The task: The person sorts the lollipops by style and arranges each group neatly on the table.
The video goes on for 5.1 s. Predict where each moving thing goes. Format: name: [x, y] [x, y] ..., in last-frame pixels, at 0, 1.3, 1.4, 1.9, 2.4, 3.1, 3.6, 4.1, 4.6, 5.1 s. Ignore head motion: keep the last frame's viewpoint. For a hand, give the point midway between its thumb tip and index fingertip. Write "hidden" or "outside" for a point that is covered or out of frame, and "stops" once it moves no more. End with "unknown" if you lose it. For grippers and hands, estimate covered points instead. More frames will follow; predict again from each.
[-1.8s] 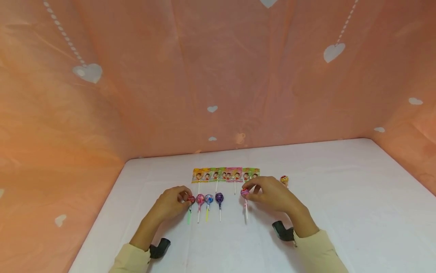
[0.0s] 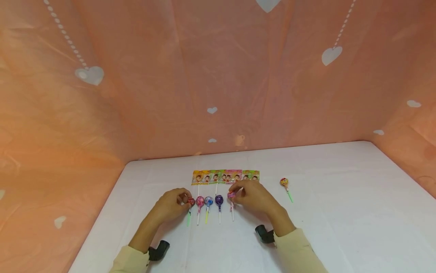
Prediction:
right hand: [228, 198] [226, 201] [226, 201] [232, 196] [269, 182] [281, 181] [280, 186] [280, 187] [281, 179] [280, 179]

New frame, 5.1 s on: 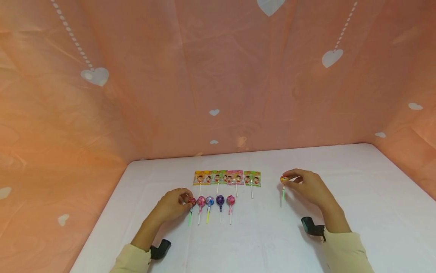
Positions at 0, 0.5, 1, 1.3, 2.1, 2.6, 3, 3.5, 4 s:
orange round lollipop with green stick: [284, 180] [273, 184] [262, 188] [254, 191] [243, 199] stops
right hand: [281, 180] [270, 183] [257, 188] [251, 191] [241, 200] [238, 202] [237, 202] [237, 202] [248, 195]

